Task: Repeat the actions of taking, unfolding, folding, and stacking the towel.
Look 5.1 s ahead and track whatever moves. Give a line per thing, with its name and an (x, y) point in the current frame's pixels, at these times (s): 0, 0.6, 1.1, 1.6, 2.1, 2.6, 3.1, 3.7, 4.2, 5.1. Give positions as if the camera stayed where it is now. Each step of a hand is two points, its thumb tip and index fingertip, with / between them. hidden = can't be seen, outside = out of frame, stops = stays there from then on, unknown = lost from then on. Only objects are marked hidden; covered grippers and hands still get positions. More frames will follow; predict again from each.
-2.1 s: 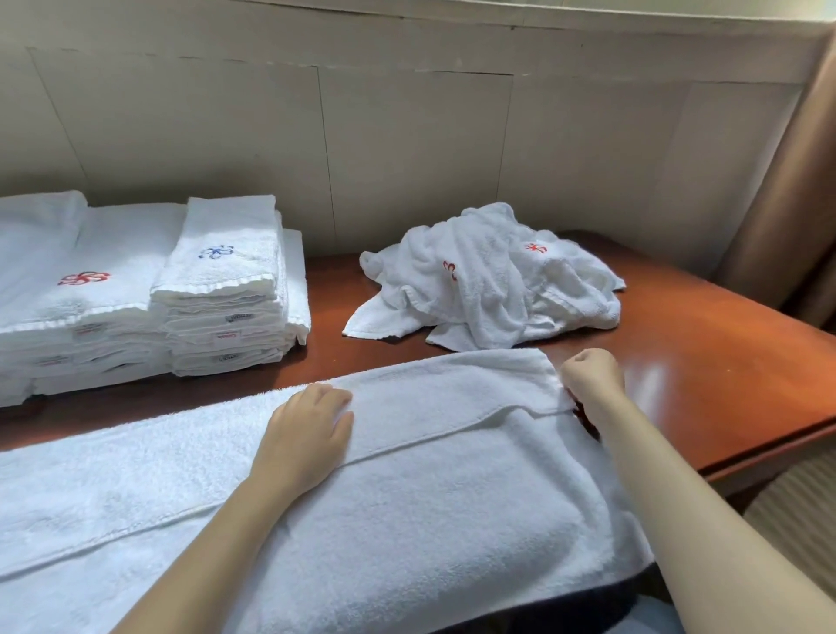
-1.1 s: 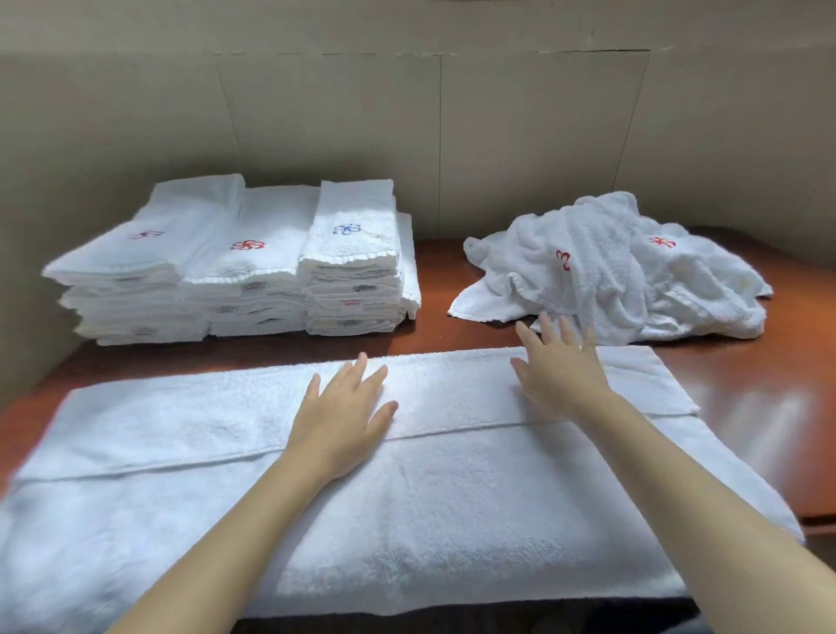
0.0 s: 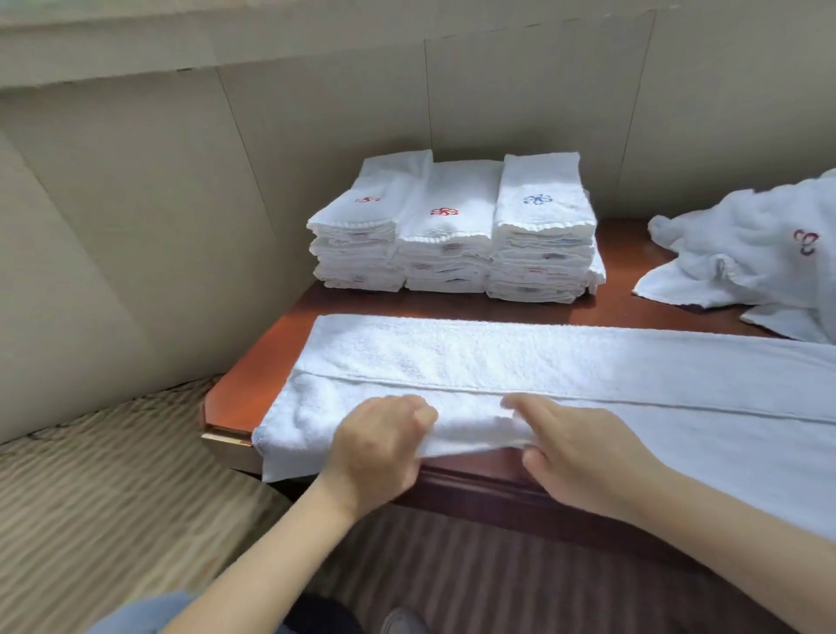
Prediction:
white towel with red flower logo: (588, 405) (592, 375) (572, 366) (565, 371) (535, 370) (556, 359) (559, 366) (559, 366) (591, 372) (589, 364)
left hand: (410, 426)/(427, 411) (338, 339)/(326, 333) (304, 338)/(296, 339) (451, 334)/(447, 337) (596, 339)/(596, 327) (600, 338)/(596, 321) (631, 365)/(597, 324) (473, 341)/(461, 319) (333, 334)/(305, 324) (494, 337)/(499, 319)
right hand: (529, 440)/(500, 404) (590, 337)/(599, 347) (566, 326)/(584, 335) (585, 340)/(590, 328) outside outside (681, 368)/(672, 344) (724, 344)/(707, 330) (509, 350)/(501, 336) (519, 300)/(490, 331)

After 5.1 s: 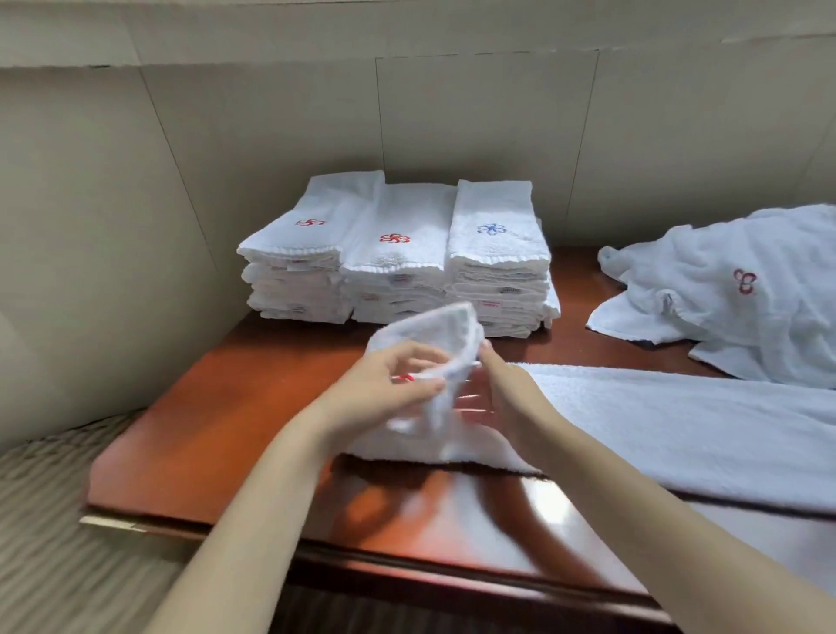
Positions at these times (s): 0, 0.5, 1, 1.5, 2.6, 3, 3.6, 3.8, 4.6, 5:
white towel with red flower logo: (549, 421) (558, 418) (659, 421) (693, 439) (573, 418) (573, 418) (584, 420) (570, 458) (434, 413) (394, 245)
left hand: (446, 390)/(450, 369) (415, 343)/(423, 343) (525, 378)/(487, 359) (575, 401)/(521, 370) (535, 377)/(506, 357) (572, 410)/(555, 367) (458, 401)/(452, 421) (417, 366)/(430, 361) (364, 256)/(373, 228) (323, 86)/(333, 62)
right hand: (473, 343)/(442, 376) (549, 387)/(529, 377) (817, 422)/(797, 408) outside (758, 401)/(777, 350) (648, 443)/(666, 388) (627, 385)/(628, 363) (601, 405)/(641, 427) (476, 264)/(472, 276) (468, 133)/(444, 116)

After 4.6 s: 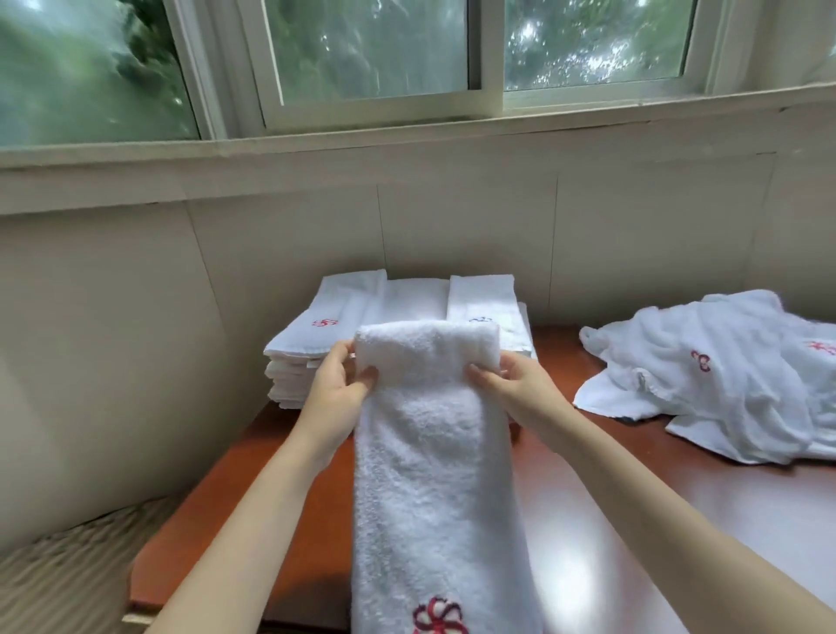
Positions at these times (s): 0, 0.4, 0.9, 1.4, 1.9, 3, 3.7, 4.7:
white towel with red flower logo: (438, 497) (397, 348) (410, 331) (415, 326) (406, 311) (414, 305) stops
white towel with red flower logo: (731, 369) (731, 369) (731, 369) (731, 369) (731, 369) (731, 369) (697, 385) (623, 388)
left hand: (375, 364)/(381, 342) (342, 240)/(350, 226) (385, 292)/(382, 280) (391, 289)/(382, 269) (375, 325)/(357, 320) (480, 360)/(486, 359) (741, 406)/(741, 407) (587, 487)/(599, 480)
right hand: (464, 367)/(462, 374) (452, 264)/(433, 254) (437, 297)/(442, 290) (433, 290)/(437, 275) (423, 332)/(429, 318) (642, 399)/(638, 405) (755, 409)/(764, 421) (710, 434)/(681, 457)

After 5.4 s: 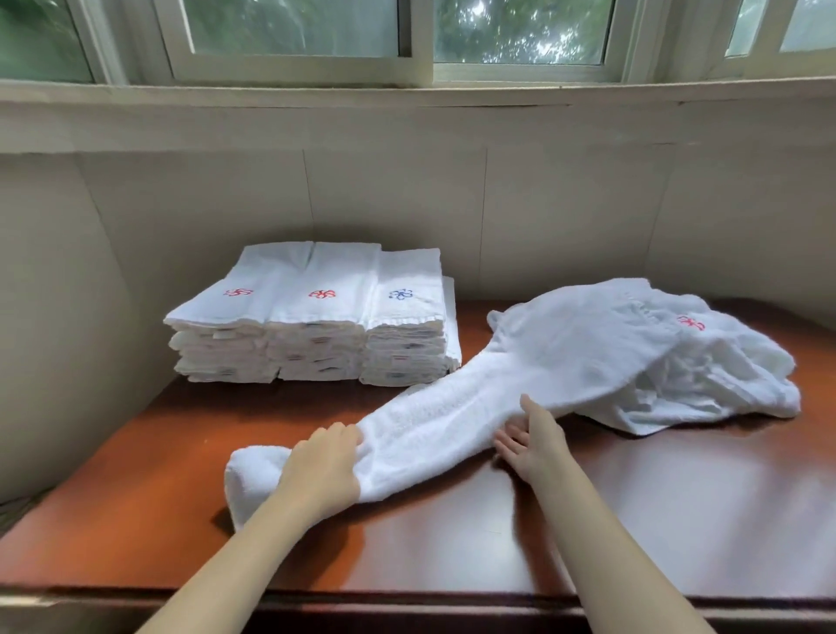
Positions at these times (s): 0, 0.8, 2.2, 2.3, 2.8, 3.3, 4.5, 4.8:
white towel with red flower logo: (503, 386) (499, 412) (423, 410) (420, 362) (443, 251) (443, 493) (427, 516) (422, 528)
left hand: (349, 452)/(358, 443) (352, 426)/(356, 422) (278, 279)/(258, 285) (250, 210)/(254, 212) (221, 94)/(219, 139) (309, 507)/(307, 512) (296, 437)/(295, 423) (284, 435)/(268, 423)
right hand: (511, 401)/(510, 412) (483, 470)/(468, 474) (586, 264)/(581, 276) (607, 195)/(594, 202) (664, 99)/(644, 124) (593, 492)/(630, 526) (570, 448)/(579, 438) (535, 431)/(544, 406)

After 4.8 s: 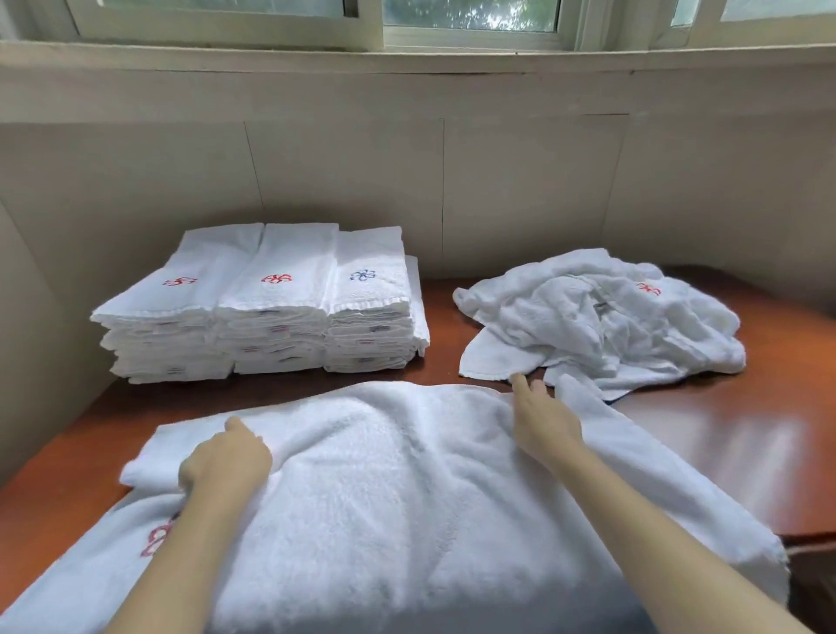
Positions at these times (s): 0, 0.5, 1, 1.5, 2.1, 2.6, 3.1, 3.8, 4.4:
white towel with red flower logo: (398, 510) (391, 511) (380, 509) (382, 507) (380, 502) (393, 508) (393, 497) stops
left hand: (245, 433)/(225, 421) (196, 431)/(188, 414) (199, 431)/(185, 411) (396, 414)/(403, 401) (413, 411)/(417, 396) (266, 416)/(270, 404) (184, 422)/(195, 381) (182, 427)/(145, 388) (102, 468)/(101, 445)
right hand: (507, 406)/(515, 380) (536, 372)/(535, 360) (516, 402)/(519, 394) (563, 405)/(586, 378) (632, 419)/(628, 396) (537, 393)/(526, 381) (533, 359)/(541, 381) (559, 371)/(568, 384) (595, 417)/(594, 434)

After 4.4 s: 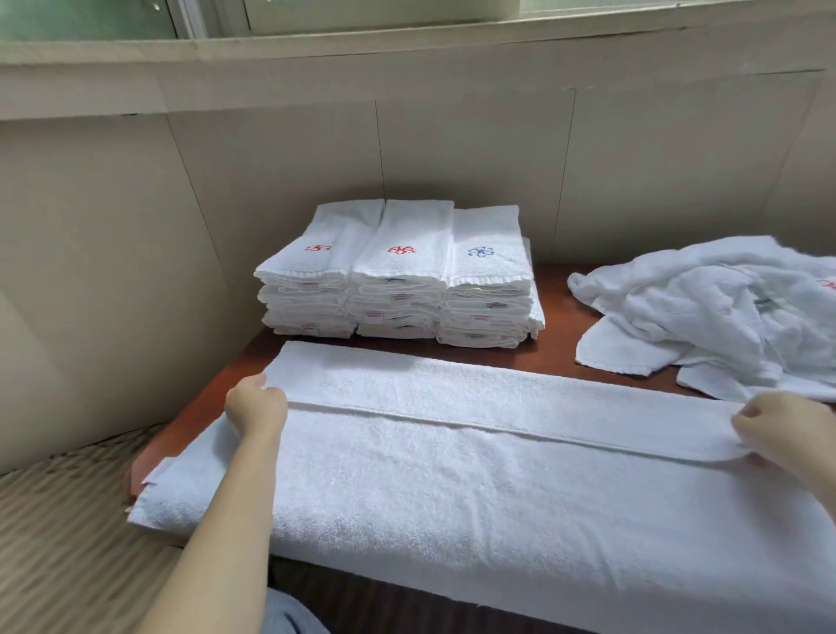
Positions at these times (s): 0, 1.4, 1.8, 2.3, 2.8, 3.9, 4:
white towel with red flower logo: (503, 471) (479, 481) (479, 475) (477, 478) (477, 478) (489, 470) (490, 469)
left hand: (260, 398)/(257, 380) (524, 430)/(518, 408) (529, 427)/(522, 426) (530, 418)/(516, 385) (534, 422)/(500, 382) (256, 389)/(231, 394) (249, 391)/(234, 398)
right hand: (749, 428)/(746, 447) outside/(818, 430) outside/(829, 459) (691, 431)/(712, 410) (678, 412)/(684, 389) (465, 402)/(474, 393) (466, 402)/(476, 395)

